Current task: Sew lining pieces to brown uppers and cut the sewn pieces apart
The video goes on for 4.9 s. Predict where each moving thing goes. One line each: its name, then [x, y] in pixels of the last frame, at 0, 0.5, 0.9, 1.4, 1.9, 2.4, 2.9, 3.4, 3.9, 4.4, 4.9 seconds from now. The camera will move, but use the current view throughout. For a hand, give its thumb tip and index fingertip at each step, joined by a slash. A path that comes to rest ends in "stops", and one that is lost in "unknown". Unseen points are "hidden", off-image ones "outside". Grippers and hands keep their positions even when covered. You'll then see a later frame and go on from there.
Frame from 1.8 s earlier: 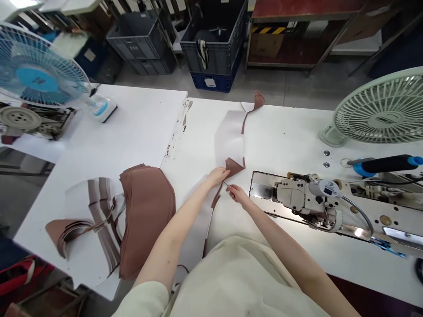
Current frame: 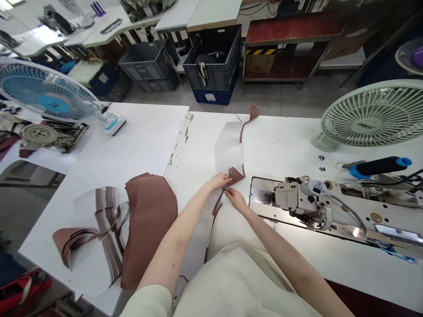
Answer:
thread snips: [226, 191] [223, 204] [221, 215] [218, 229] [218, 222] [223, 193] [222, 188] [221, 185] [241, 183] [224, 179] [210, 220]
white-lined brown upper: [229, 151] [230, 147] [212, 181] [196, 241] [196, 235] [196, 235] [196, 235] [196, 235] [196, 235] hidden hidden
white-lined brown upper: [251, 114] [251, 114] [251, 114] [251, 114] [251, 114] [224, 147] [225, 146] [224, 146] [222, 141] [198, 228] [194, 241]
left hand: [232, 179]/[227, 186] [231, 174]/[230, 179] [187, 220]/[202, 219] [184, 298]/[194, 296] [220, 187]/[223, 180] [219, 180]/[221, 181] [220, 180]/[221, 180] [220, 180]/[221, 180] [215, 173]/[216, 173] [169, 275]/[181, 275] [195, 242]/[201, 239]

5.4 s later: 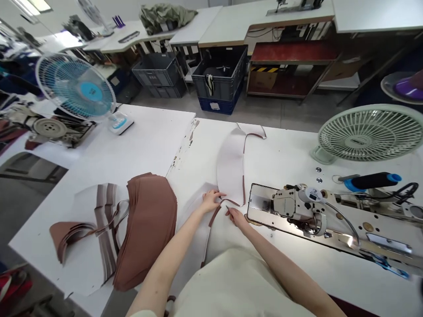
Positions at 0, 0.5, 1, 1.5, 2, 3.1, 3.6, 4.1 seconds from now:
thread snips: [228, 210] [223, 203] [233, 210] hidden hidden [214, 209] [228, 211] [223, 193]
white-lined brown upper: [231, 165] [231, 165] [228, 166] [202, 196] [184, 260] [192, 243] [192, 243] hidden
white-lined brown upper: [252, 130] [252, 130] [252, 130] [252, 130] [252, 130] [252, 130] [212, 173] [183, 261]
left hand: [218, 203]/[225, 195] [219, 203]/[225, 193] [221, 191]/[224, 188] unknown
right hand: [228, 207]/[227, 215] [222, 200]/[223, 207] [230, 208]/[232, 214] [228, 179]/[225, 174] [201, 242]/[198, 242] [214, 208]/[216, 215] [227, 212]/[230, 218] [216, 197]/[215, 189]

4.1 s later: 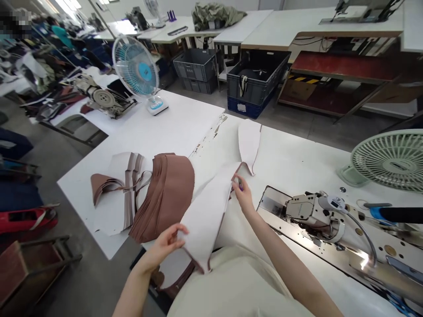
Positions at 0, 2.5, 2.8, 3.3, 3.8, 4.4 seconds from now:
thread snips: [239, 183] [238, 186] [216, 211] stops
white-lined brown upper: [249, 144] [198, 232] [184, 245] [193, 232] [197, 225] [203, 220]
left hand: [184, 240]/[184, 235] [172, 251]/[178, 244] [159, 272]/[164, 261] [174, 261]/[170, 252] [177, 256]/[176, 251] [204, 209]/[210, 205]
right hand: [232, 184]/[232, 178] [224, 192]/[229, 191] [211, 212]/[207, 206] [215, 213]/[211, 212] [217, 210]/[213, 206] [216, 211]/[212, 206]

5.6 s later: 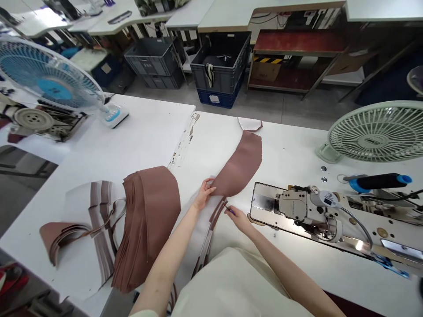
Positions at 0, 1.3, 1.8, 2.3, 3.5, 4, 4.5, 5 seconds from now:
thread snips: [229, 210] [252, 201] [245, 194] [266, 215] [242, 264] [247, 208] [212, 222] [227, 209]
stack of brown uppers: [149, 222] [149, 222] [149, 222] [142, 209] [142, 201] stops
white-lined brown upper: [241, 166] [240, 160] [246, 206] [235, 220] [230, 269] [232, 221] [197, 237] [195, 242]
left hand: [217, 189]/[214, 181] [220, 188]/[226, 182] [177, 232]/[164, 219] [148, 216]/[136, 206] outside/[229, 290] outside/[223, 310] outside/[198, 293] [213, 198]/[212, 183]
right hand: [225, 212]/[222, 215] [245, 198]/[247, 203] [240, 196]/[243, 201] [253, 218]/[257, 217] [226, 277]/[236, 265] [232, 215]/[233, 203] [208, 224]/[206, 218] [225, 205]/[226, 213]

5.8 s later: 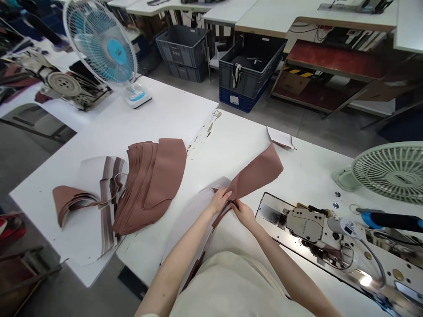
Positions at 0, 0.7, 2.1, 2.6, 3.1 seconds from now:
thread snips: [233, 203] [230, 200] [232, 205] [262, 192] hidden
white-lined brown upper: [256, 173] [256, 174] [256, 174] [260, 165] [213, 190]
left hand: [231, 191]/[234, 193] [229, 191]/[234, 190] [229, 189]/[235, 189] [239, 186]/[244, 183] [176, 248]/[186, 254]
right hand: [232, 204]/[231, 205] [229, 199]/[232, 205] [232, 204]/[232, 211] [257, 193]/[255, 187] unknown

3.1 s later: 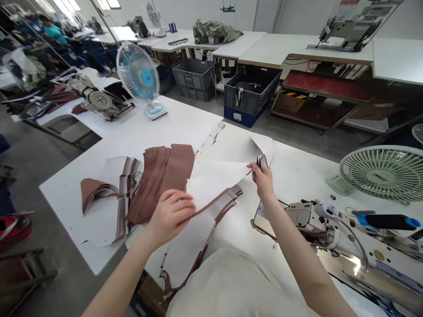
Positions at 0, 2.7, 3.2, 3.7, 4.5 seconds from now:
thread snips: hidden hidden [216, 213] [239, 202] [258, 204]
white-lined brown upper: [264, 147] [180, 232] [198, 229] stops
left hand: [189, 211]/[196, 218] [148, 251]/[154, 228] [198, 209]/[204, 203] [228, 196]/[238, 191] [236, 179]/[240, 176]

